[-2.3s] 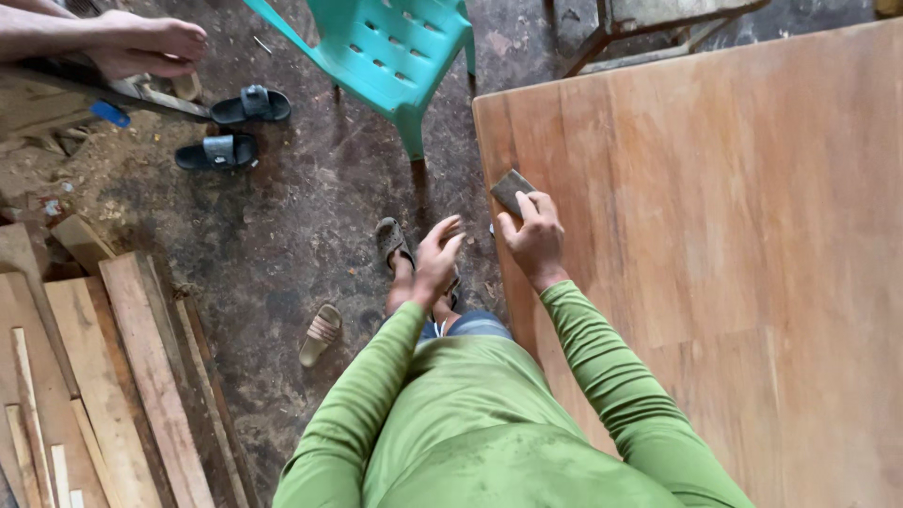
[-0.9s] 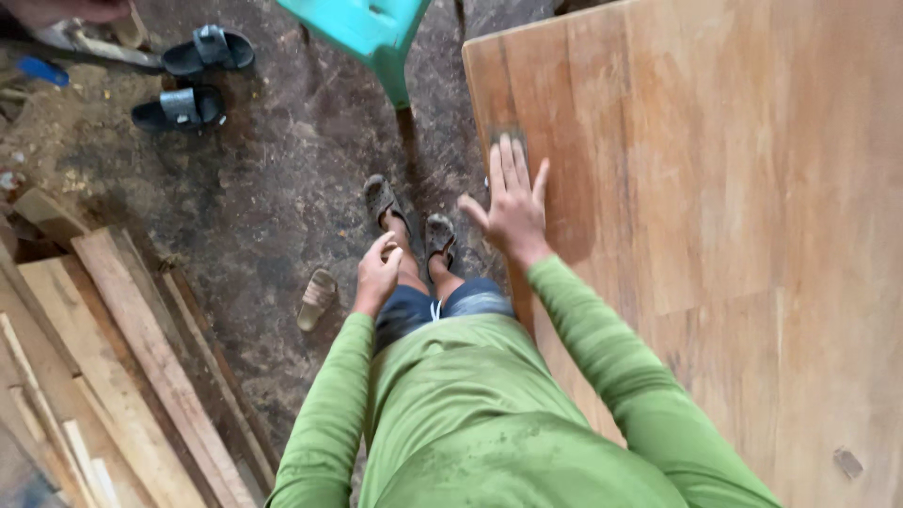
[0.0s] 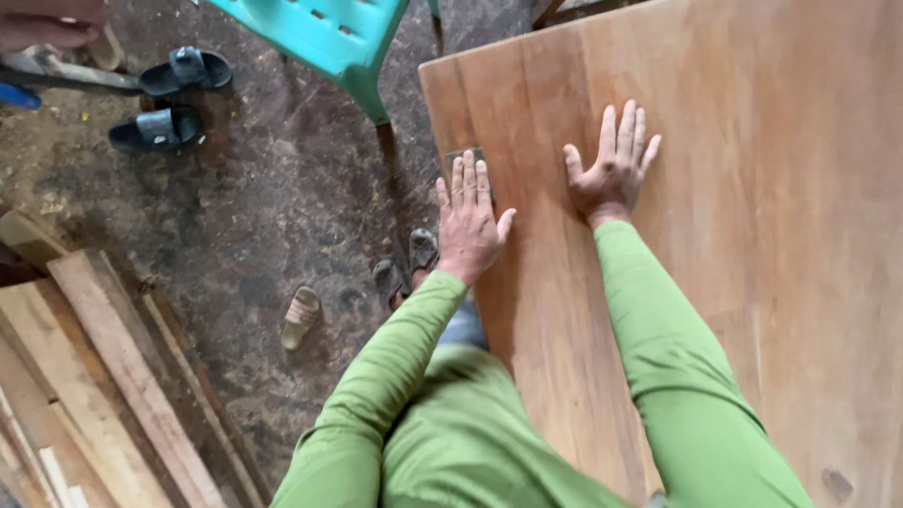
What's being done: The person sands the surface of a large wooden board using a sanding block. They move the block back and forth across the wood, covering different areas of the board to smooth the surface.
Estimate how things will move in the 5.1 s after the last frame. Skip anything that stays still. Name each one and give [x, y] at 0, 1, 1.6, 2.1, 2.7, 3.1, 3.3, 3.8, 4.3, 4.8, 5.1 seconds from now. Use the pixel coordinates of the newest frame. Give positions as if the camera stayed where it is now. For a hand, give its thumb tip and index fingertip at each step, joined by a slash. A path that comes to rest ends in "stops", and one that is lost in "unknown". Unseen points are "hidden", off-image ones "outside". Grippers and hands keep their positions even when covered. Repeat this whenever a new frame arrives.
small grey-green sanding block: [467, 172] [475, 212] [468, 137] [467, 134] [468, 188] [463, 169] [466, 179] [463, 170] [465, 146] [465, 184] [466, 207]
left hand: [514, 213]/[479, 162] [517, 237]/[478, 190] [515, 176]/[471, 125] [514, 174]/[469, 124] [514, 220]/[466, 168] [512, 208]/[465, 156] [511, 214]/[467, 161] [511, 208]/[468, 157] [516, 189]/[471, 137] [515, 172]/[470, 148] [520, 241]/[474, 187]
right hand: [566, 149]/[613, 109] [593, 149]/[610, 155] [588, 148]/[620, 122] [584, 148]/[622, 113] [585, 149]/[623, 114] [586, 148]/[625, 113] [586, 146]/[625, 112] [584, 147]/[624, 111] [587, 149]/[625, 118] stops

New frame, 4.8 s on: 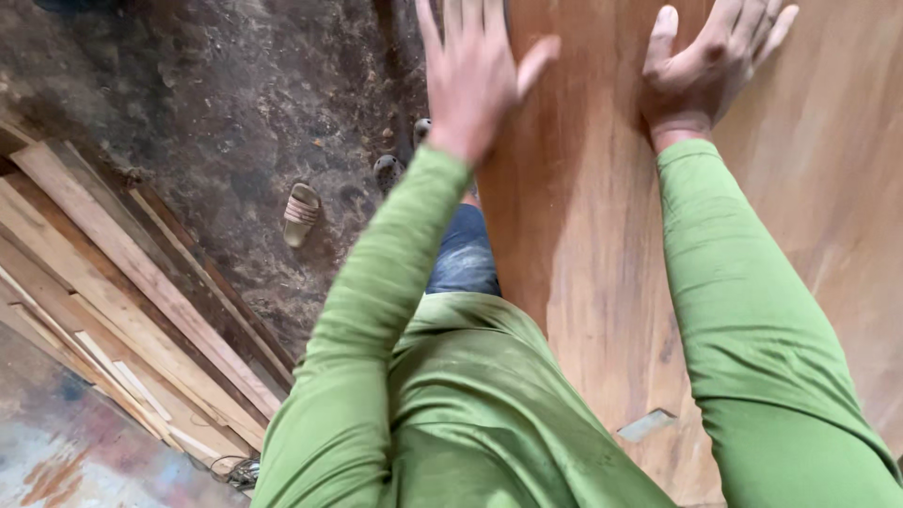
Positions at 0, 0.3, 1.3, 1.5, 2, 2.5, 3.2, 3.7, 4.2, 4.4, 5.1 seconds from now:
small grey-green sanding block: [475, 77] [474, 113] [564, 19] outside outside outside outside outside outside outside outside
left hand: [550, 57]/[485, 14] [547, 165]/[488, 81] [572, 124]/[579, 1] [569, 81]/outside outside [554, 15]/outside outside outside outside outside outside
right hand: [669, 19]/outside [663, 21]/outside [656, 15]/outside [657, 16]/outside [678, 5]/outside [695, 12]/outside [648, 45]/[698, 69] outside/[750, 48] outside/[732, 56] outside/[747, 52] outside/[744, 57]

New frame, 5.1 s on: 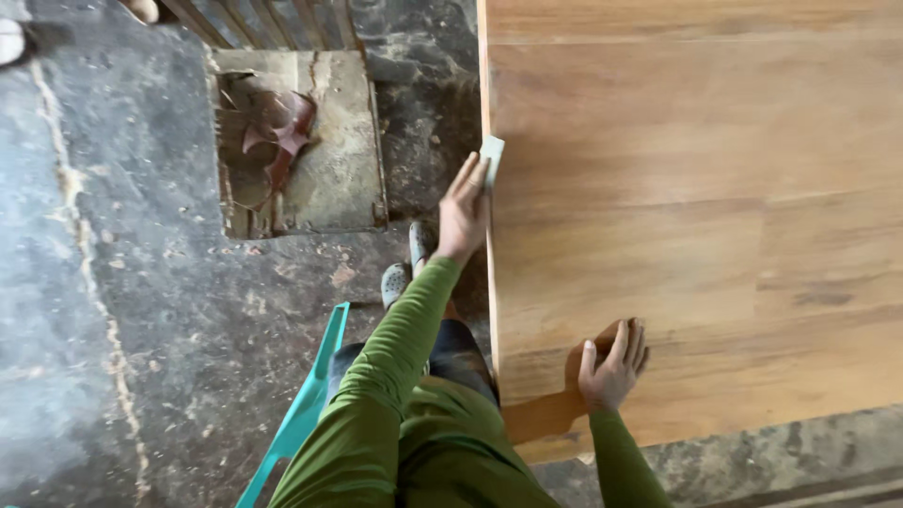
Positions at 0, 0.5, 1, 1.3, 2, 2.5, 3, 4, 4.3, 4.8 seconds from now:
small grey-green sanding block: [490, 161] [457, 160] [481, 142] [468, 121] [480, 98] [483, 90] [483, 93] [483, 115] [451, 99] [473, 122]
left hand: [480, 190]/[478, 154] [462, 155]/[462, 148] [491, 152]/[476, 138] [472, 133]/[465, 108] [491, 123]/[480, 90] [483, 116]/[476, 76] [480, 120]/[478, 83] [482, 127]/[473, 104] [448, 109]/[437, 91] [475, 132]/[471, 120]
right hand: [588, 341]/[624, 321] [596, 281]/[631, 262] [525, 48]/[565, 18] stops

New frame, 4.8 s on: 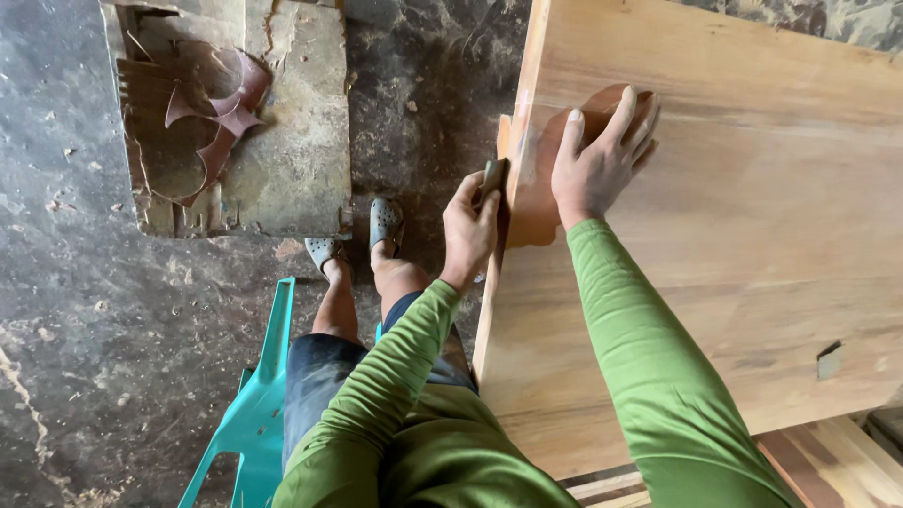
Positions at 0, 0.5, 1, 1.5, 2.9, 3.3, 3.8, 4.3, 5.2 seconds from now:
small grey-green sanding block: [492, 179] [518, 174] [519, 174] [512, 155] [500, 163] [503, 160] [501, 138] [502, 154] [504, 131]
left hand: [492, 193]/[489, 174] [511, 195]/[511, 170] [512, 198]/[508, 154] [511, 181]/[506, 140] [513, 152]/[513, 152] [519, 146]/[513, 147] [519, 138]/[508, 144] [522, 145]/[510, 149] [519, 133]/[504, 136]

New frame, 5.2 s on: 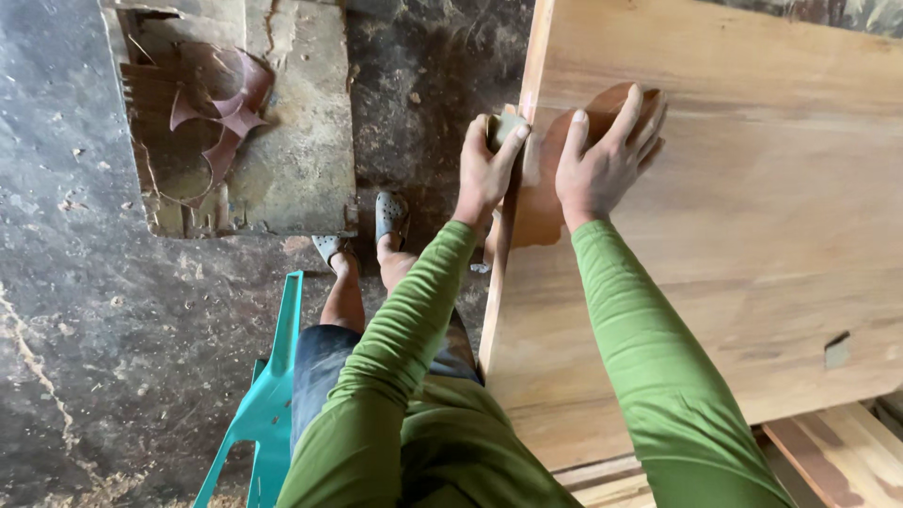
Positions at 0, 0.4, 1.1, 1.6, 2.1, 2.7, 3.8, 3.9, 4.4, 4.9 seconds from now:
small grey-green sanding block: [506, 131] [505, 138] [501, 143] [500, 153] [499, 137] [502, 140] [499, 150] [501, 144] [507, 135] [500, 164]
left hand: [522, 133]/[506, 136] [522, 142]/[504, 140] [519, 144]/[508, 142] [519, 145]/[512, 147] [517, 139]/[509, 141] [519, 144]/[500, 146] [519, 145]/[505, 143] [521, 141]/[506, 139] [520, 140]/[507, 140] [519, 155]/[512, 150]

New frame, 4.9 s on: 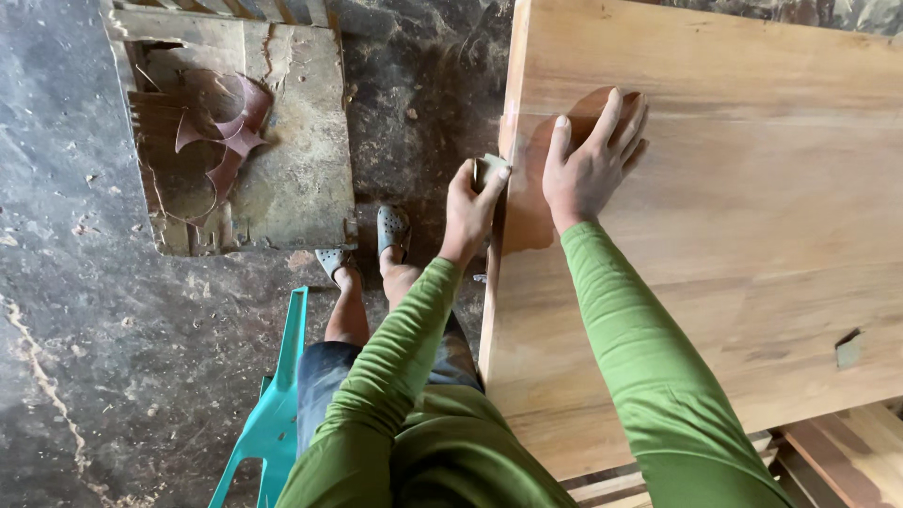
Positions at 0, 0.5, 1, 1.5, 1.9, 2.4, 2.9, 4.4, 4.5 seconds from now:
small grey-green sanding block: [490, 172] [494, 139] [503, 139] [520, 116] [517, 112] [518, 116] hidden [524, 430] [579, 424]
left hand: [507, 162]/[501, 158] [509, 143]/[493, 144] [515, 167]/[496, 133] [551, 164]/[509, 95] [552, 159]/[507, 92] [547, 152]/[507, 91] [495, 219]/[487, 186] [577, 338]/[624, 302] [594, 334]/[642, 297]
right hand: [562, 120]/[619, 90] [561, 122]/[620, 92] [560, 124]/[622, 93] [559, 121]/[620, 92] [558, 120]/[620, 91] [556, 123]/[619, 93] [561, 120]/[623, 93] [491, 400]/[533, 416] [548, 391]/[583, 413]

